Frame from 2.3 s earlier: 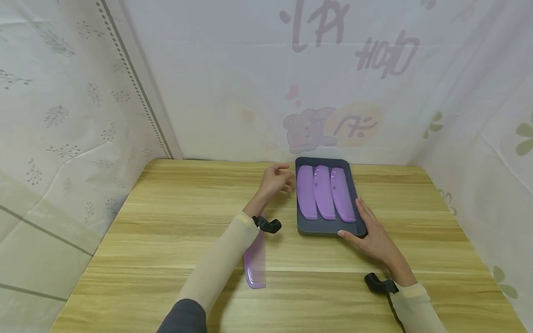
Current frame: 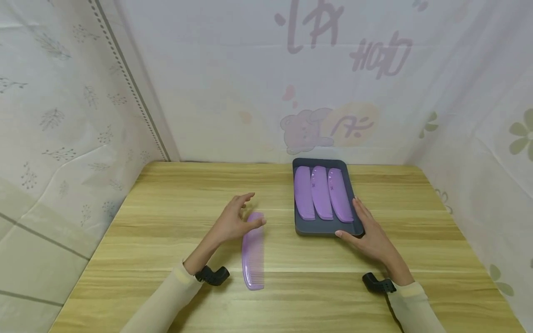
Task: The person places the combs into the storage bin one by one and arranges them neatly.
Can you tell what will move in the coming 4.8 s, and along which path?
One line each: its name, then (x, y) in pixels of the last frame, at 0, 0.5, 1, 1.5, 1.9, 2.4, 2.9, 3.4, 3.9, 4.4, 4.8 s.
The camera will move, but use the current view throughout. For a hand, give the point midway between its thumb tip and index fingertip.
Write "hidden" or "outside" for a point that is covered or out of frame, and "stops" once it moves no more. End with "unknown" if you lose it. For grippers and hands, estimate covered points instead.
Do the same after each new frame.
purple plastic comb: (253, 251) (253, 251) (253, 251) (252, 251) (249, 246) (251, 241) (254, 236) (258, 232) (263, 225) (270, 217) (273, 209)
left hand: (252, 208) (250, 227) (250, 233) (249, 233) (245, 230) (240, 224) (242, 220) (245, 215) (250, 208) (256, 201) (260, 195)

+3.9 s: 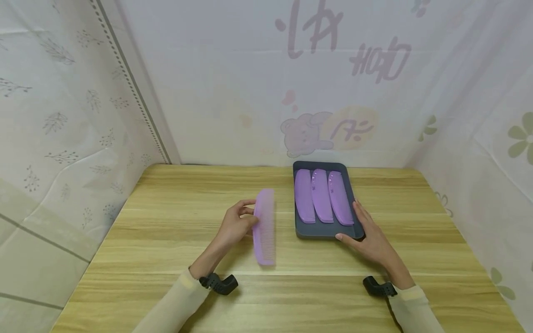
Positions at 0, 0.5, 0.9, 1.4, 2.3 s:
purple plastic comb: (264, 228) (270, 219) (274, 212) (280, 203) (297, 191)
left hand: (251, 211) (256, 204) (260, 197) (268, 190) (283, 177)

